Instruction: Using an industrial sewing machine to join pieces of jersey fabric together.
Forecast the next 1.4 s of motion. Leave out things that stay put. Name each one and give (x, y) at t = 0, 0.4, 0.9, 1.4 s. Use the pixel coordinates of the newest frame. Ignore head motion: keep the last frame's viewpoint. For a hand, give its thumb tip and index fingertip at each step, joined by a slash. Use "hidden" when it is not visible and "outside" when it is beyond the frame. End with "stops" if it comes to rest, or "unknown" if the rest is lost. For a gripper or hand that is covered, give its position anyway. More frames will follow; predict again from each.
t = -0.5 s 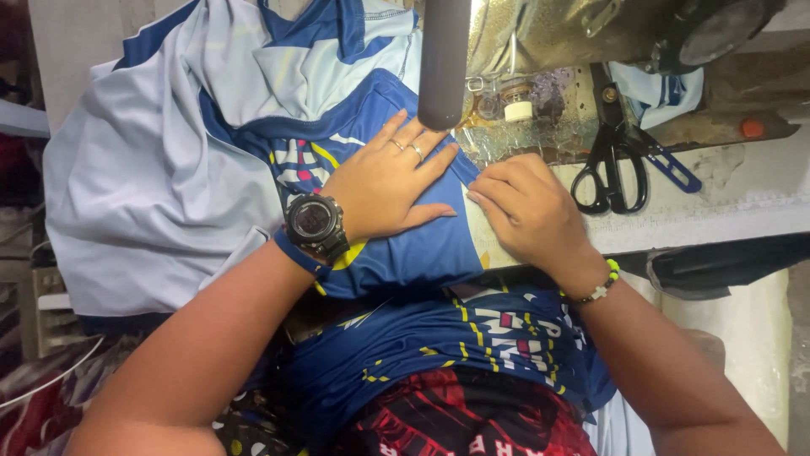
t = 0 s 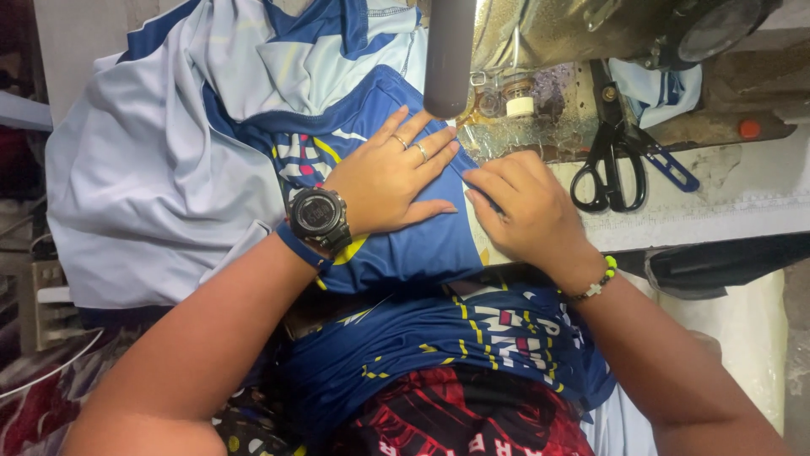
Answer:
blue and pale blue printed jersey: (296, 155) (296, 154) (300, 141) (285, 103)
left hand: (455, 208)/(457, 144) (455, 210)/(451, 145) (451, 190)/(440, 134) (439, 149)/(450, 92)
right hand: (467, 188)/(467, 181) (462, 198)/(453, 172) (448, 173)/(461, 151) (455, 149)/(450, 117)

